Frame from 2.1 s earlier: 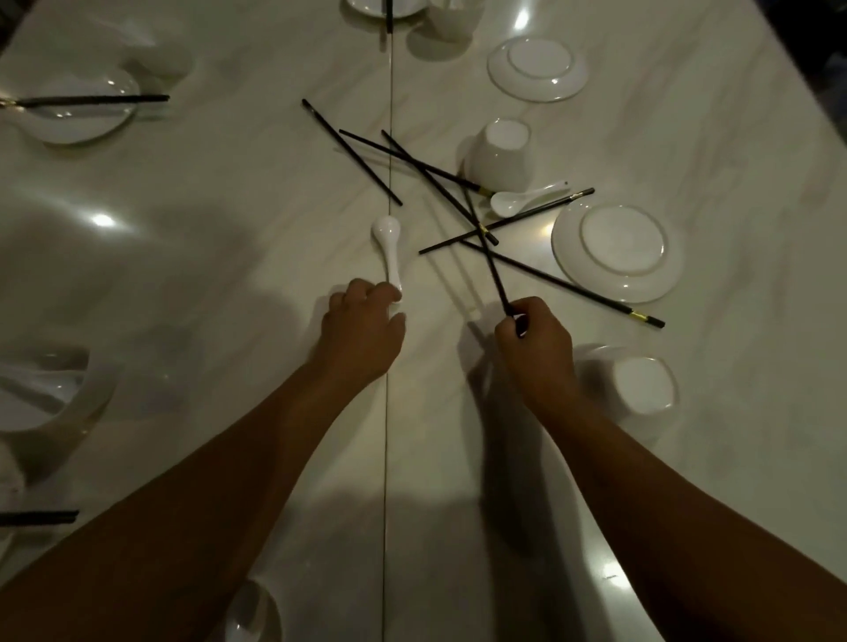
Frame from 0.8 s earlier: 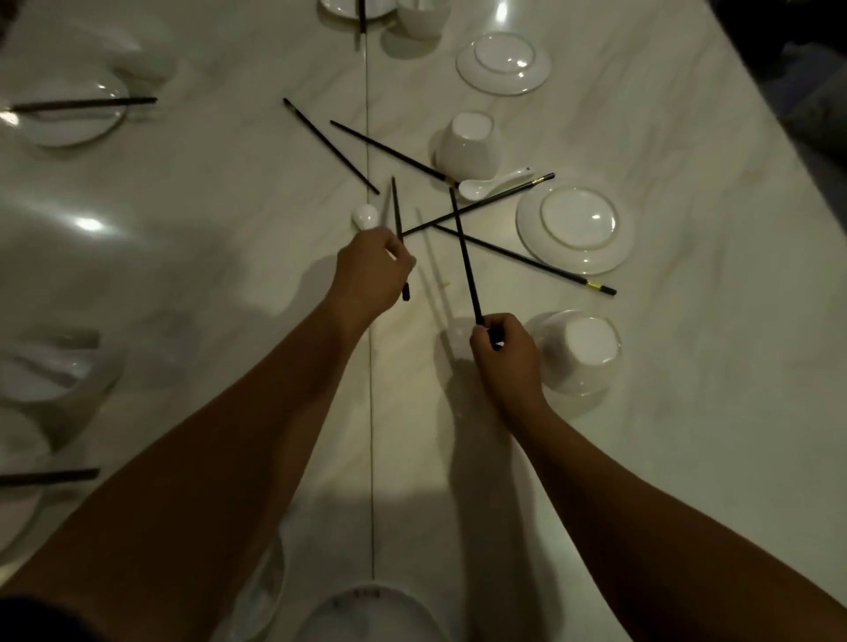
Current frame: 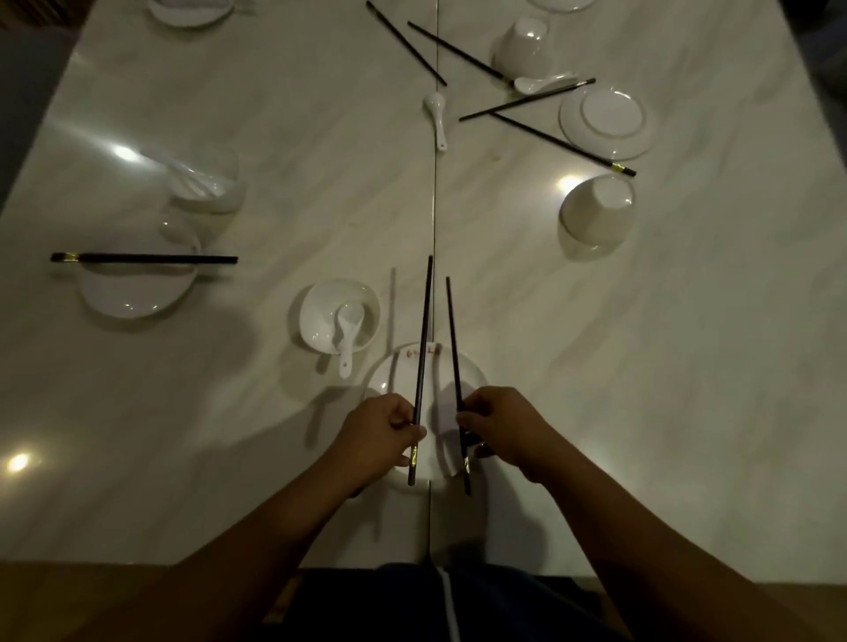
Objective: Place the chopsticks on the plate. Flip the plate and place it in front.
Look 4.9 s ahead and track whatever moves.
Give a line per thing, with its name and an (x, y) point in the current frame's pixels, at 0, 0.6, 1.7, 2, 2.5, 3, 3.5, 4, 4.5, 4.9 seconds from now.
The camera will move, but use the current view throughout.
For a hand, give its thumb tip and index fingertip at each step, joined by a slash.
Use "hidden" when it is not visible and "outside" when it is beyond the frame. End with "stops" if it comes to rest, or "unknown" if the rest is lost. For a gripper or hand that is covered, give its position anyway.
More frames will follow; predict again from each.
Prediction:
black chopstick with gold band: (458, 384) (434, 408) stops
black chopstick with gold band: (421, 371) (417, 408) (424, 410) stops
left hand: (421, 431)/(415, 428) (418, 458)/(413, 442) (422, 443)/(422, 416) (453, 419)/(452, 394) (738, 443)/(711, 421) outside outside outside (770, 216)/(727, 224) (716, 193)/(677, 212)
right hand: (458, 415)/(456, 414) (430, 436)/(434, 427) (433, 437)/(444, 417) (495, 424)/(494, 407) (805, 470)/(784, 440) outside outside outside (734, 191)/(700, 181) (672, 147)/(632, 126)

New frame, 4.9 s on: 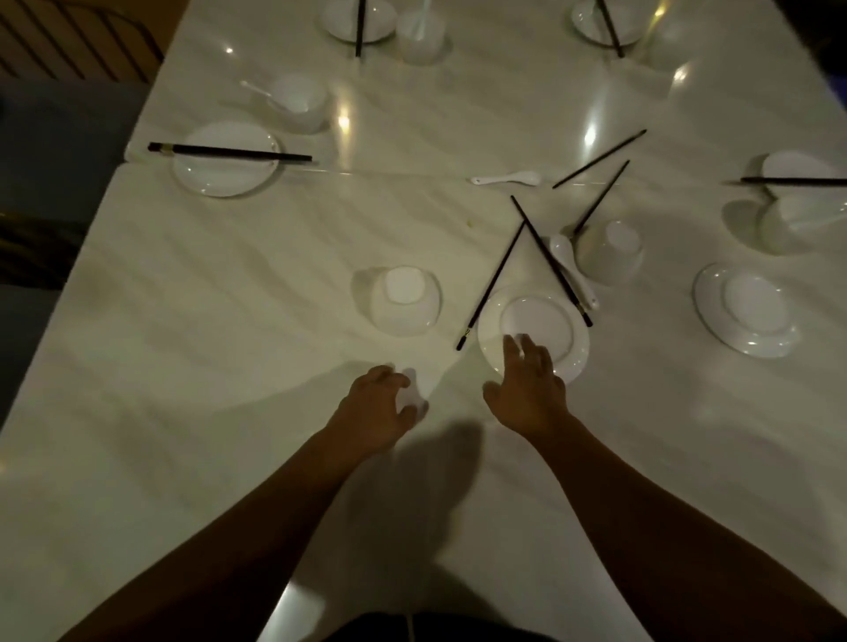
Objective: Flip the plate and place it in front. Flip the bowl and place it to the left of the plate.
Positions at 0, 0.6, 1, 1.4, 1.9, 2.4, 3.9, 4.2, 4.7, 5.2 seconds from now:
white plate with red lettering: (533, 338) (484, 410) (458, 429) (413, 426) (398, 415) (378, 462) (364, 451) stops
small white bowl: (405, 298) (405, 298) (405, 298) (405, 298) (405, 298) (405, 298) (405, 298) (403, 297) (387, 293) (292, 341)
left hand: (417, 411)/(405, 382) (423, 418)/(413, 411) (412, 429)/(413, 424) (386, 427)/(378, 434) (291, 460)/(300, 421) (311, 464)/(328, 447) (295, 425)/(301, 412) (283, 384)/(283, 346) (295, 353)/(291, 327) (239, 306)/(262, 299)
right hand: (488, 382)/(512, 337) (453, 446)/(461, 408) (486, 454)/(511, 412) (470, 404)/(451, 415) (453, 433)/(445, 417) (440, 477)/(435, 465) (429, 426)/(436, 439) (396, 326)/(427, 292) (353, 303)/(392, 256) (307, 295)/(277, 323)

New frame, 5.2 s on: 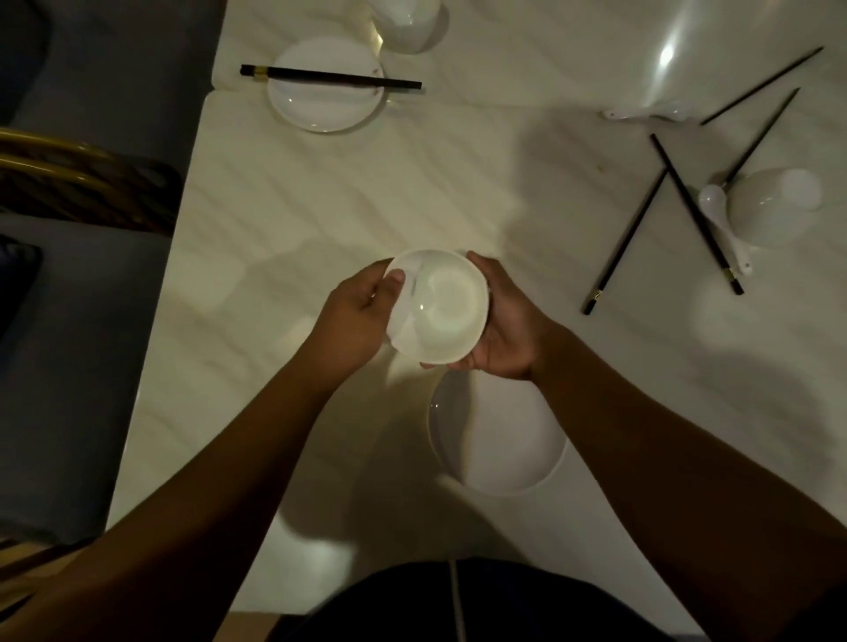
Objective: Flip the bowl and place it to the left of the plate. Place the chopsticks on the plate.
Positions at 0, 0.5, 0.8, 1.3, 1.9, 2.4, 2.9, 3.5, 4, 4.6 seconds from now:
black chopstick with gold band: (625, 241) (625, 241) (625, 241) (625, 241) (633, 229) (616, 219) (600, 275) (487, 421) (492, 423) (491, 415)
black chopstick with gold band: (696, 213) (696, 213) (696, 213) (696, 213) (696, 213) (697, 207) (663, 264) (552, 419) (512, 423) (499, 415)
small white bowl: (437, 306) (387, 335) stops
left hand: (394, 269)/(409, 260) (352, 310)/(356, 316) (356, 314)/(358, 318) (429, 278)/(434, 263) (612, 279)/(587, 264) (608, 260)/(592, 264) (590, 330)/(596, 323) (500, 460)/(504, 463) (496, 460)/(490, 463) (496, 454)/(496, 451)
right hand: (463, 258)/(418, 286) (473, 308)/(485, 337) (478, 315)/(479, 331) (540, 312)/(536, 305) (756, 273)/(747, 267) (715, 251)/(699, 239) (682, 299)/(677, 268) (557, 452)/(546, 448) (519, 454)/(514, 466) (506, 439)/(505, 441)

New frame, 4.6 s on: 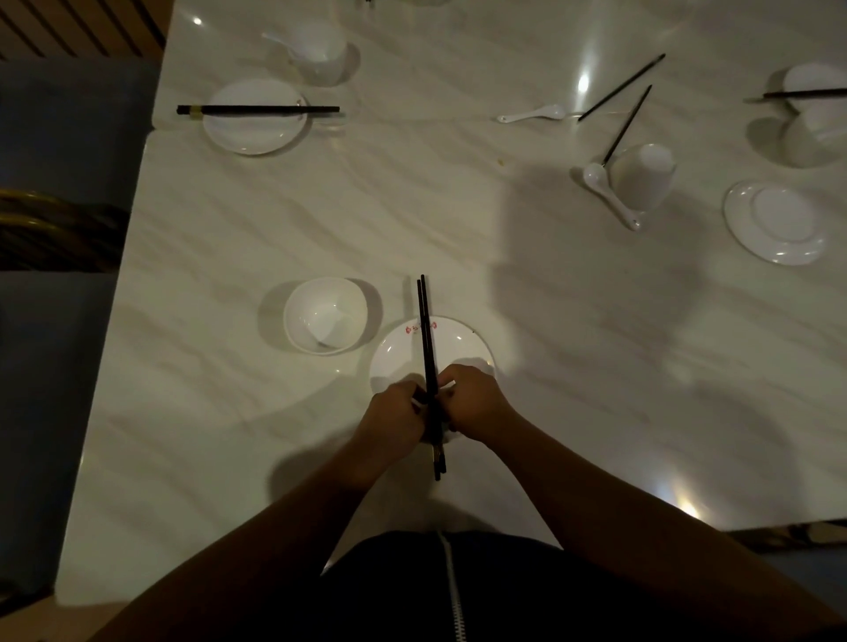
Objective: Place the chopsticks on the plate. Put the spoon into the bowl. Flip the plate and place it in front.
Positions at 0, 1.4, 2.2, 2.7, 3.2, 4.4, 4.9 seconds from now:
black chopstick with gold band: (429, 377) (458, 376) stops
black chopstick with gold band: (434, 375) (432, 356) stops
white ceramic spoon: (610, 195) (603, 192) (409, 282) (315, 343) (317, 335) hidden hidden
left hand: (432, 406)/(432, 403) (544, 284)/(526, 272) (386, 366)/(389, 362) (281, 419)/(285, 407) (278, 410)/(283, 414) (791, 295)/(768, 279) (766, 237)/(723, 232)
right hand: (440, 392)/(441, 395) (619, 219)/(622, 220) (416, 320)/(410, 319) (315, 377)/(311, 381) (311, 350)/(313, 362) outside (809, 222)/(814, 196)

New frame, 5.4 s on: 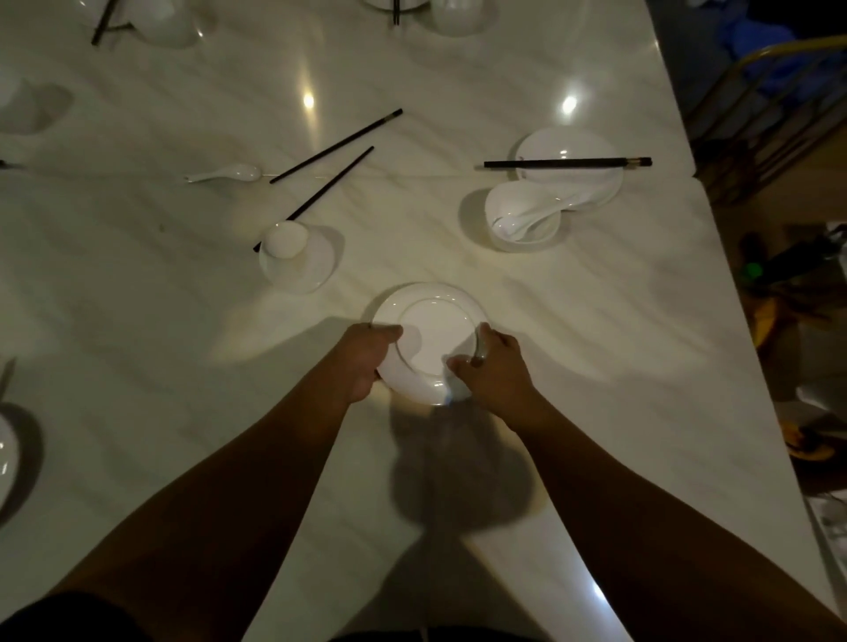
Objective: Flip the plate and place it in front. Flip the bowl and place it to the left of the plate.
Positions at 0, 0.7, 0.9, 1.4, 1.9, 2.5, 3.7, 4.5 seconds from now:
white plate with red lettering: (431, 342) (425, 425) (416, 440) (403, 483) (394, 476) (386, 482) (394, 488) (394, 488)
small white bowl: (295, 255) (295, 255) (295, 255) (295, 255) (295, 255) (295, 255) (299, 257) (282, 378)
left hand: (400, 327)/(393, 327) (357, 499)/(380, 469) (330, 505)/(335, 475) (322, 492)/(331, 475) (314, 525)/(326, 480) (303, 506)/(309, 490) (322, 263)/(305, 223) (230, 374)/(254, 367)
right hand: (441, 355)/(471, 338) (484, 423)/(470, 410) (463, 477)/(463, 449) (455, 529)/(454, 513) (437, 530)/(445, 509) (444, 500)/(453, 533) (361, 322)/(374, 287) (303, 341)/(302, 351)

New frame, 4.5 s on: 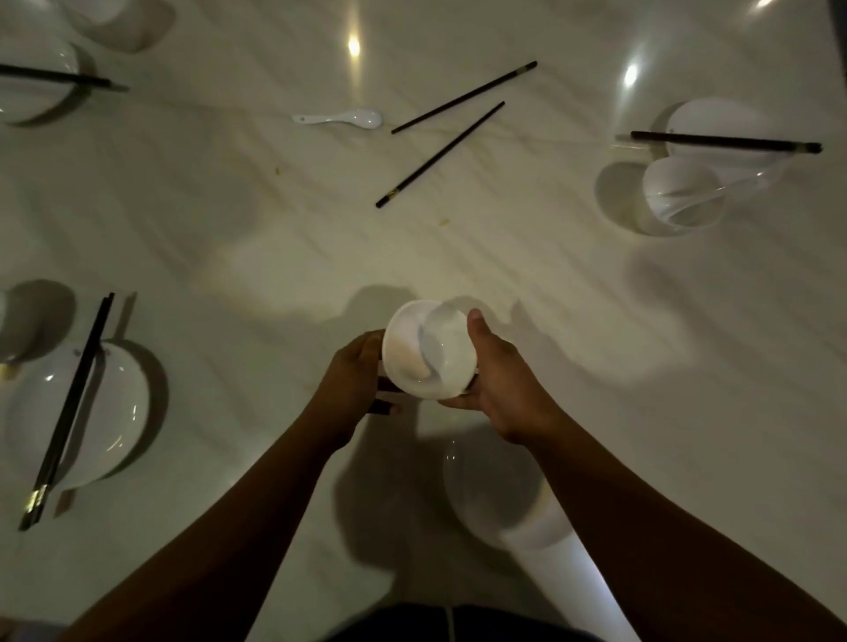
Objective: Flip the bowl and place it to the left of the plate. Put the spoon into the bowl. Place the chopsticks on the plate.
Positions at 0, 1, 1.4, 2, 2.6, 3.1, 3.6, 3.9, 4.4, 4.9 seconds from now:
black chopstick with gold band: (441, 154) (441, 154) (441, 154) (441, 154) (441, 154) (441, 154) (441, 154) (441, 154) (439, 156) (484, 188)
small white bowl: (430, 348) (409, 373) stops
white ceramic spoon: (343, 119) (343, 119) (316, 118) (347, 110) (448, 335) (416, 400) (409, 393) stops
left hand: (385, 339)/(403, 333) (311, 259)/(302, 236) (321, 223)/(305, 194) (319, 238)/(305, 206) (329, 369)/(321, 332) (339, 410)/(335, 367) (334, 393)/(336, 368) (333, 299)/(337, 287) (395, 128)/(396, 116) (411, 130)/(405, 129)
right hand: (470, 313)/(453, 322) (400, 217)/(403, 205) (324, 131)/(307, 100) (334, 104)/(336, 107) (446, 372)/(427, 362) (415, 439)/(401, 433) (423, 397)/(426, 396) (452, 266)/(447, 272) (437, 168)/(426, 149) (481, 194)/(470, 184)

